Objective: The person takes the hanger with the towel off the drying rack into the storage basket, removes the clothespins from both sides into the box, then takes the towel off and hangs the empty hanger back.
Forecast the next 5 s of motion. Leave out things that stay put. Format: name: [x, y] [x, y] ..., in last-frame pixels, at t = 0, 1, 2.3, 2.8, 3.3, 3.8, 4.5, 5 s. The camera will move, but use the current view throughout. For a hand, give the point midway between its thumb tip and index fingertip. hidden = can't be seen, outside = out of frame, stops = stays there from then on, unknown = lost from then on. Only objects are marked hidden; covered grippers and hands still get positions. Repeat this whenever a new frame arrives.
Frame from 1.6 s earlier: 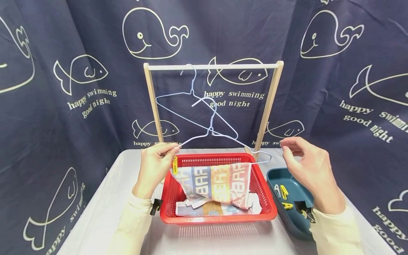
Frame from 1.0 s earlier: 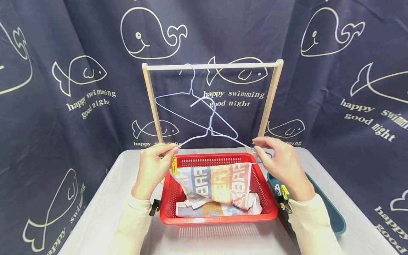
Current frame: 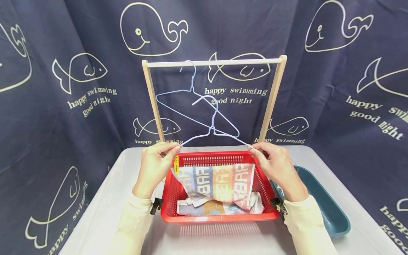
yellow clothespin: [177, 164] [179, 161] [179, 160] [179, 163] [178, 166] [178, 165] [177, 162] [179, 156]
left hand: [183, 147] [180, 154] [184, 162] [185, 163] [183, 162] [181, 158] [180, 155] [181, 153]

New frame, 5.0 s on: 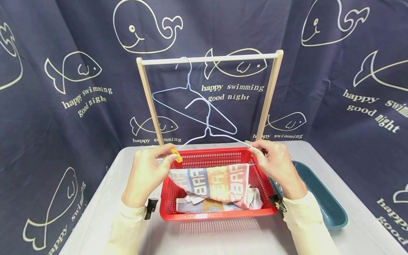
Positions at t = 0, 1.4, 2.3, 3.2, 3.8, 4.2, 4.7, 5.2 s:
pale blue wire hanger with notched shoulders: [208, 135] [207, 142] [209, 154] [214, 162] stops
striped towel with lettering: [212, 184] [213, 191] [213, 193] stops
yellow clothespin: [177, 155] [173, 149] [173, 149] [175, 150] [175, 150] [177, 151] [183, 151] [197, 157]
left hand: [179, 152] [174, 145] [175, 144] [176, 144] [176, 145] [177, 146] [182, 151] [195, 160]
right hand: [255, 148] [252, 158] [252, 168] [253, 173] [254, 168] [255, 163] [253, 160] [241, 159]

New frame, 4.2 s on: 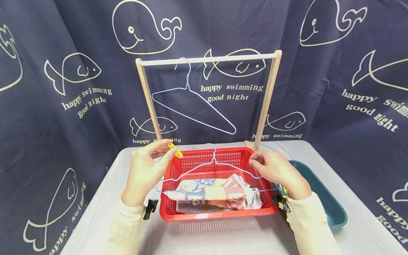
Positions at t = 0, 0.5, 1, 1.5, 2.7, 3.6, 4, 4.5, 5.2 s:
yellow clothespin: [176, 151] [183, 151] [197, 157] [209, 166] [214, 169] [237, 153] [261, 155] [280, 169] [286, 186]
left hand: [176, 146] [181, 151] [194, 160] [205, 169] [210, 173] [190, 156] [185, 152] [184, 149] [190, 155]
right hand: [255, 163] [252, 160] [240, 159] [224, 169] [221, 173] [246, 157] [269, 159] [290, 172] [294, 183]

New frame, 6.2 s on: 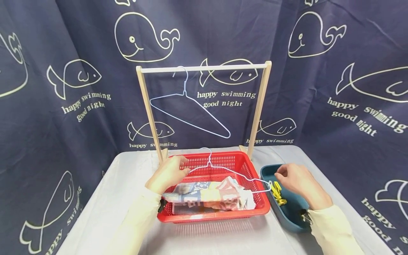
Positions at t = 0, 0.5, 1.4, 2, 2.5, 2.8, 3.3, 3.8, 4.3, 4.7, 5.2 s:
pale blue wire hanger with notched shoulders: [209, 166] [209, 166] [210, 167] [210, 164] [210, 161] [213, 159] [216, 150] [212, 139] [209, 127] [207, 115] [207, 109]
striped towel with lettering: [210, 195] [210, 195] [210, 195] [211, 195] [210, 196] [211, 196] [212, 192] [210, 185] [210, 178] [206, 173] [204, 171]
left hand: [192, 166] [192, 172] [187, 180] [190, 179] [187, 179] [190, 176] [192, 164] [188, 153] [185, 142] [181, 132] [180, 127]
right hand: [281, 176] [276, 172] [266, 167] [267, 167] [267, 167] [267, 165] [264, 159] [255, 168] [247, 166] [243, 162] [234, 157]

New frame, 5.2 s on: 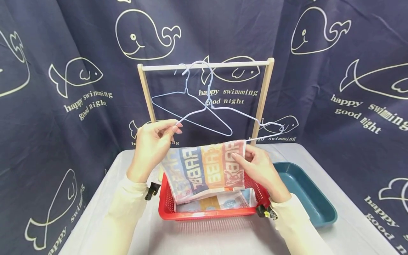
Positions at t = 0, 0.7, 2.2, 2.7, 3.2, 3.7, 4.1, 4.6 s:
right hand: [236, 156] [236, 159] [245, 178] [244, 178] [239, 162] [236, 156] [236, 162] [233, 173]

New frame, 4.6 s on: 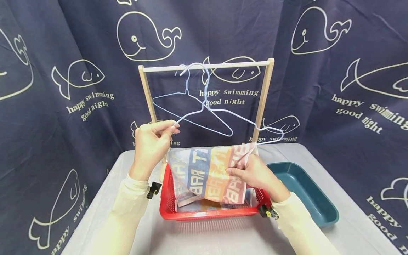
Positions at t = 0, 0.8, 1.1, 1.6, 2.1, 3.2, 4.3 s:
striped towel with lettering: [211, 175] [211, 176] [211, 176] [212, 177] [214, 178] [213, 178] [214, 184]
right hand: [233, 173] [236, 183] [237, 185] [236, 178] [237, 162] [235, 159] [239, 175]

